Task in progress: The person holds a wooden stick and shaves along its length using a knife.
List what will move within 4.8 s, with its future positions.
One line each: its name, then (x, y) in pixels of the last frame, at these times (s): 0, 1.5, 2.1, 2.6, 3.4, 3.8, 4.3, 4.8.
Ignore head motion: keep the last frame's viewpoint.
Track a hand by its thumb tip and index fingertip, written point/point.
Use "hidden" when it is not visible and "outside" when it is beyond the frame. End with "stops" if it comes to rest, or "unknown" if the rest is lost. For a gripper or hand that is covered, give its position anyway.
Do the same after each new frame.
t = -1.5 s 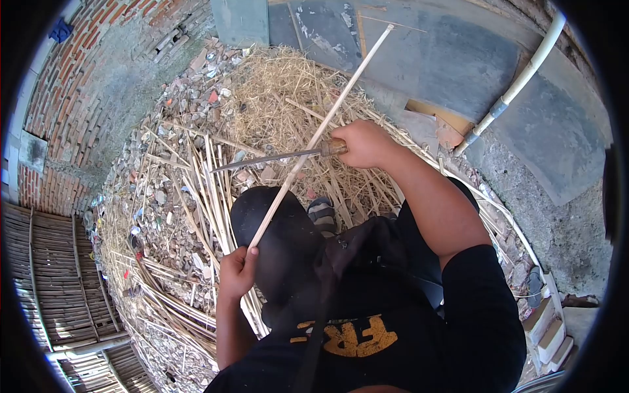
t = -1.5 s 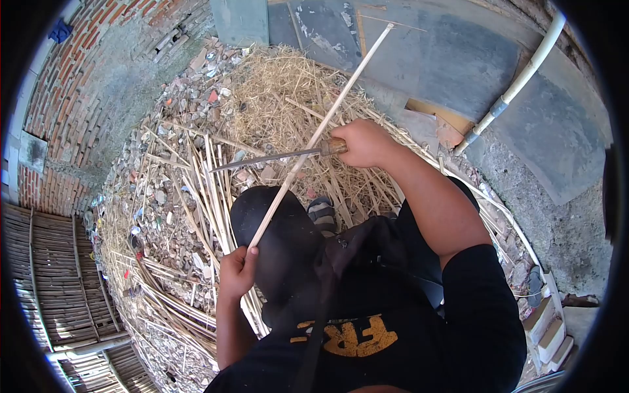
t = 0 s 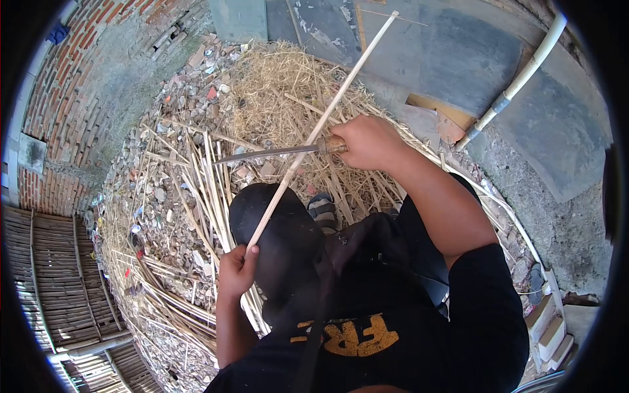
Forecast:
long thin bamboo stick: (316, 132) (316, 131) (316, 135) (291, 120) (271, 121) stops
long knife with wooden handle: (287, 150) (318, 91) (311, 114) (311, 98) (330, 92) (337, 79) stops
left hand: (256, 246)/(249, 265) (256, 247)/(247, 266) (255, 247)/(247, 266) (247, 242)/(249, 258) stops
right hand: (350, 153)/(346, 144) (369, 121)/(366, 111) (370, 128)/(366, 120) (363, 124)/(367, 116) (380, 117)/(386, 113) (388, 109)/(394, 106) stops

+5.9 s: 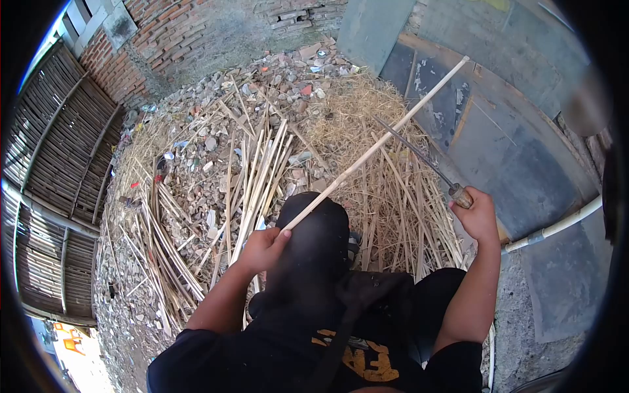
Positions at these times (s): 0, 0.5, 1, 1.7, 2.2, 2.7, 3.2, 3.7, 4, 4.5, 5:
long thin bamboo stick: (376, 146) (375, 148) (377, 148) (373, 146) (381, 166) (386, 177) (390, 175) (386, 182) stops
long knife with wooden handle: (425, 160) (424, 161) (428, 158) (432, 158) (415, 170) (402, 182) (367, 200) (358, 189) (388, 163) (404, 156) (403, 155)
left hand: (289, 232)/(283, 246) (288, 232)/(282, 245) (290, 234)/(281, 247) (291, 231)/(279, 245) (287, 238)/(273, 253) stops
right hand: (454, 204)/(461, 202) (450, 206)/(459, 204) (452, 206)/(460, 205) (458, 206)/(465, 203) (449, 210)/(456, 204) (436, 215)/(444, 209) (416, 222)/(417, 215) (405, 211)/(409, 205) (414, 202)/(415, 195) (425, 198)/(428, 192) (425, 195)/(431, 188)

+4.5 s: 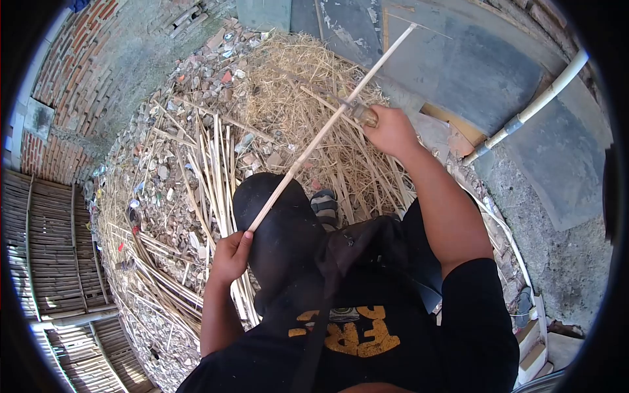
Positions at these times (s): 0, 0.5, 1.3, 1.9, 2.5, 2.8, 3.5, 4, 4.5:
long thin bamboo stick: (327, 128) (324, 132) (326, 127) (320, 134) (322, 130) (328, 124) (323, 129) (305, 124) (314, 131)
long knife with wooden handle: (328, 96) (329, 96) (330, 105) (335, 86) (332, 87) (340, 84) (316, 110) (314, 124) (316, 133)
left hand: (249, 233)/(246, 251) (248, 232)/(246, 250) (250, 233)/(247, 251) (249, 232)/(247, 250) (247, 232)/(246, 250) (248, 230)/(247, 250) (253, 233)/(246, 252) (250, 253)/(252, 264) (248, 245)/(247, 257)
right hand: (369, 129)/(371, 121) (370, 125)/(373, 116) (372, 132)/(371, 123) (371, 126)/(370, 117) (371, 123)/(372, 114) (374, 120)/(378, 110) (362, 131)/(371, 117) (365, 139)/(372, 125) (366, 148)/(372, 136)

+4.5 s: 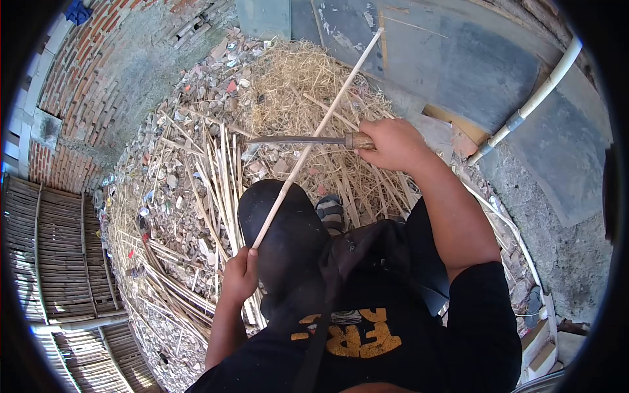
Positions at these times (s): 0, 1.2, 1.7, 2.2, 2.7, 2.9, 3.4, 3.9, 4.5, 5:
long thin bamboo stick: (314, 138) (327, 135) (329, 132) (320, 129) (309, 125) (293, 117) (291, 128) (297, 135) (306, 125) (306, 128)
long knife with wooden handle: (314, 140) (291, 167) (294, 168) (289, 165) (311, 107) (312, 107) (314, 109) (302, 153) (297, 142) (299, 145)
left hand: (253, 249)/(252, 261) (249, 242)/(252, 260) (249, 241)/(251, 260) (249, 240)/(249, 258) (249, 248)/(248, 261) (249, 251)/(251, 257) (248, 252)/(248, 251) (249, 247)/(244, 248) (250, 232)/(245, 246) (245, 232)/(244, 249)
right hand: (364, 153)/(370, 140) (353, 159)/(348, 148) (356, 161)/(353, 150) (352, 157)/(349, 148) (360, 136)/(365, 125) (358, 138)/(367, 124) (363, 143)/(372, 128) (354, 163)/(361, 149) (349, 155)/(353, 143) (357, 155)/(359, 144)

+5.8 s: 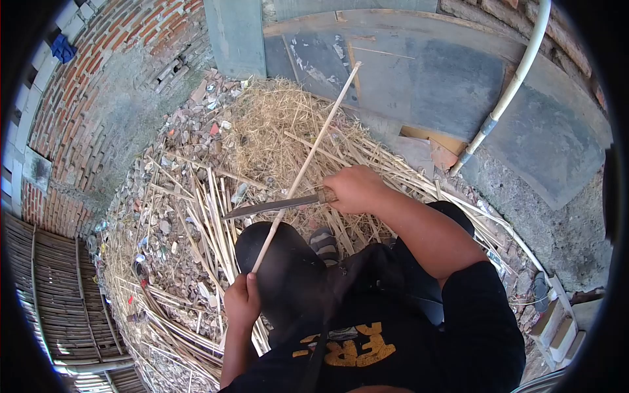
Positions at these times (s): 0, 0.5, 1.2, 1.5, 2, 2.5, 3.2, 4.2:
long thin bamboo stick: (306, 167) (306, 162) (309, 180) (308, 156) (306, 162) (293, 164) (306, 184) (300, 168)
long knife with wooden handle: (283, 203) (282, 189) (323, 131) (279, 176) (280, 175) (270, 198) (302, 154) (305, 144)
right hand: (335, 201)/(337, 192) (340, 193)/(340, 182) (350, 164)/(352, 159) (334, 184)/(335, 176) (333, 188)/(333, 179) (322, 200)/(322, 192) (350, 175)/(347, 169) (342, 172)/(342, 165)

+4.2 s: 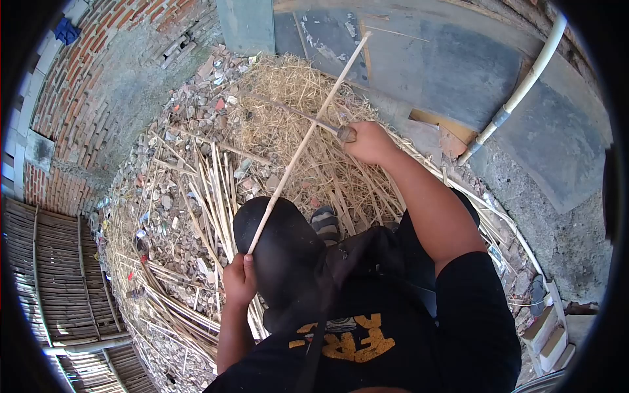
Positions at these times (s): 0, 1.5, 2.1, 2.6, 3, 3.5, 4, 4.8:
long thin bamboo stick: (305, 143) (312, 143) (308, 145) (310, 141) (301, 141) (307, 160) (307, 150) (336, 153)
long knife with wooden handle: (311, 119) (275, 195) (279, 177) (279, 184) (280, 155) (286, 156) (301, 131) (359, 69)
right hand: (348, 149)/(349, 143) (335, 176)/(334, 170) (336, 170)/(336, 161) (339, 174)/(336, 165) (337, 165)/(337, 157) (342, 162)/(341, 154) (354, 149)/(352, 142) (349, 118)/(354, 115)

